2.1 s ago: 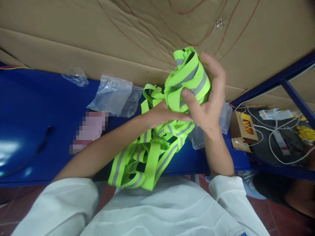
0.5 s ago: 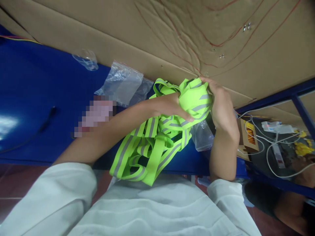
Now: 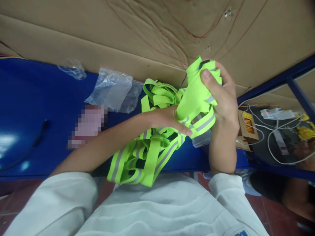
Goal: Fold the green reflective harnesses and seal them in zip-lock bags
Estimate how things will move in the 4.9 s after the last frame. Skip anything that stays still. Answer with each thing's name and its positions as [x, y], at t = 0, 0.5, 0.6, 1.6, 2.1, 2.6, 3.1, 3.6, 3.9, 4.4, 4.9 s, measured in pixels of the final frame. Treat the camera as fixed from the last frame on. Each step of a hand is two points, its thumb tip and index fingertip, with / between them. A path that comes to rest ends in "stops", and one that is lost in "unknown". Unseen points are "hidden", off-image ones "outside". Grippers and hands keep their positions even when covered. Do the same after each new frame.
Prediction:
green reflective harness: [199, 95] [194, 99] [187, 101] [211, 82] [208, 69] [179, 76] [189, 71] [214, 62] [205, 65] [197, 80] [193, 94]
clear zip-lock bag: [110, 90] [110, 90] [110, 90] [110, 90] [110, 90] [110, 90] [110, 90] [113, 90] [127, 88] [160, 72] [152, 74]
left hand: [193, 135]/[199, 120] [182, 120]/[180, 114] [179, 117]/[177, 111] [186, 107]/[177, 109] [205, 116]/[209, 90] [173, 69]/[170, 54] [171, 62]/[184, 31] [135, 76]/[110, 63] [142, 100]/[130, 75] [165, 91]/[176, 52] [171, 102]/[188, 66]
right hand: [200, 73]/[200, 65] [204, 74]/[191, 80] [193, 77]/[184, 82] [228, 60]/[214, 53] [211, 68]/[222, 47] [186, 82]/[194, 60] [174, 90]/[196, 51] [205, 71]/[225, 42] [195, 74]/[215, 36] [199, 79]/[196, 60] [186, 95]/[189, 77]

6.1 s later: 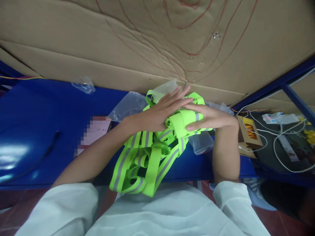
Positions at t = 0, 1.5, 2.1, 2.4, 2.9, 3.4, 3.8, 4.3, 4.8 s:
green reflective harness: [185, 123] [189, 105] [184, 110] [180, 109] [174, 105] [171, 108] [143, 100] [154, 102] [163, 112]
clear zip-lock bag: [165, 90] [147, 96] [159, 103] [155, 103] [151, 101] [148, 96] [136, 99] [156, 104] [163, 110]
left hand: [180, 129]/[195, 99] [180, 118]/[180, 82] [177, 120]/[180, 93] [177, 122]/[181, 91] [176, 118]/[180, 80] [173, 107]/[186, 84] [178, 106]/[188, 86] [177, 120]/[198, 109] [161, 105]/[163, 110]
right hand: [185, 131]/[172, 112] [185, 101]/[184, 90] [179, 108]/[178, 98] [176, 104]/[176, 102] [170, 107]/[168, 95] [169, 108]/[159, 99] [168, 102]/[167, 97] [169, 131]/[167, 121] [179, 117]/[172, 107]

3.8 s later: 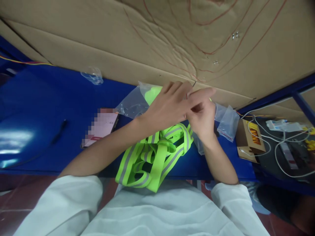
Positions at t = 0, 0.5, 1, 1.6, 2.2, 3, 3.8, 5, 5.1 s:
green reflective harness: [157, 96] [168, 99] [176, 109] [175, 111] [175, 108] [173, 110] [175, 111] [174, 117] [175, 118]
clear zip-lock bag: [154, 94] [171, 101] [177, 107] [178, 109] [177, 106] [175, 109] [177, 109] [175, 114] [176, 116]
left hand: [191, 105]/[204, 86] [189, 119]/[212, 110] [176, 102]/[175, 107] [179, 102]/[177, 104] [179, 107]/[179, 96] [179, 105]/[177, 107] [179, 104]/[177, 102] [185, 110]/[180, 110] [184, 113]/[181, 112]
right hand: [182, 100]/[180, 95] [180, 129]/[178, 119] [191, 116]/[185, 106] [190, 110]/[190, 107] [192, 109]/[193, 110] [191, 110]/[191, 110] [189, 107]/[191, 109] [187, 113]/[189, 115] [188, 115]/[191, 118]

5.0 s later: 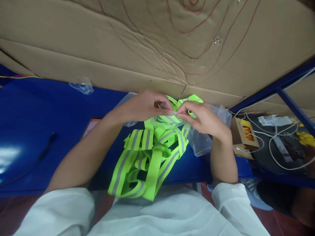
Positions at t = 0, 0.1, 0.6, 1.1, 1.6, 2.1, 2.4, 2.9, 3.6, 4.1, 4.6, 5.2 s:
green reflective harness: [165, 121] [166, 122] [175, 134] [173, 126] [173, 113] [171, 112] [172, 112] [172, 114] [169, 117] [209, 167] [192, 127] [193, 126]
clear zip-lock bag: [166, 119] [167, 120] [177, 135] [176, 125] [173, 110] [171, 108] [173, 109] [173, 111] [170, 114] [208, 163] [194, 124] [193, 125]
clear zip-lock bag: [128, 105] [128, 105] [128, 105] [128, 105] [128, 105] [128, 105] [128, 105] [128, 105] [128, 105] [128, 105] [128, 105] [133, 101]
left hand: [175, 114]/[172, 114] [175, 117]/[172, 116] [174, 139]/[176, 141] [173, 115]/[173, 116] [175, 103]/[175, 102] [175, 98]/[174, 101] [175, 99]/[172, 102] [175, 100]/[175, 102] [171, 101]/[181, 92] [162, 172]/[169, 146] [161, 165]/[165, 157] [133, 114]/[131, 107]
right hand: [177, 117]/[180, 118] [179, 119]/[182, 121] [169, 101]/[174, 106] [172, 100]/[169, 99] [181, 102]/[179, 100] [180, 102]/[179, 103] [179, 103]/[180, 104] [180, 104]/[182, 105] [193, 114]/[193, 114] [234, 140]/[229, 141] [211, 114]/[209, 115] [201, 125]/[199, 121]

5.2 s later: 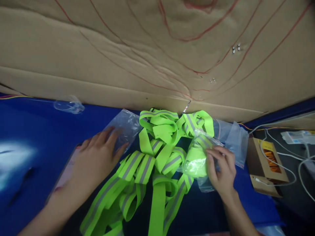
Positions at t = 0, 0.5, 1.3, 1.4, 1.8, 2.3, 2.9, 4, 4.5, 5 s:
clear zip-lock bag: [123, 128] [118, 121] [151, 160] [150, 161] [129, 151] [123, 135] [129, 136] [131, 138] [130, 139] [131, 142]
left hand: [123, 144]/[122, 132] [106, 152]/[108, 137] [138, 173]/[151, 171] [149, 176]/[157, 168] [129, 159]/[131, 149] [122, 146]/[132, 139] [132, 149]/[139, 144] [136, 150]/[142, 146] [136, 151]/[143, 147] [138, 152]/[144, 148]
right hand: [209, 157]/[207, 151] [199, 179]/[196, 171] [189, 179]/[189, 160] [182, 181]/[181, 163] [181, 186]/[177, 166] [172, 169]/[168, 168] [172, 109]/[173, 116] [168, 116]/[168, 121] stops

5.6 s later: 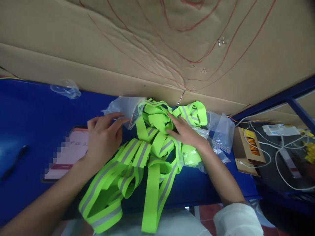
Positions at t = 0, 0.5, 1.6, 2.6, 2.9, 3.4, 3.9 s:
clear zip-lock bag: [124, 109] [131, 115] [113, 114] stops
green reflective harness: [157, 116] [158, 116] [147, 149] [142, 139] [156, 137] [159, 132] [165, 132]
left hand: [121, 125]/[129, 122] [120, 132]/[130, 126] [137, 149]/[145, 147] [121, 126]/[116, 115] [126, 132]/[132, 131] [175, 155]/[181, 148] [175, 135]/[174, 129]
right hand: [167, 131]/[165, 114] [170, 128]/[168, 117] [158, 182]/[149, 146] [212, 129]/[218, 110] [194, 133]/[184, 123] [186, 125]/[184, 119] [184, 137]/[186, 128]

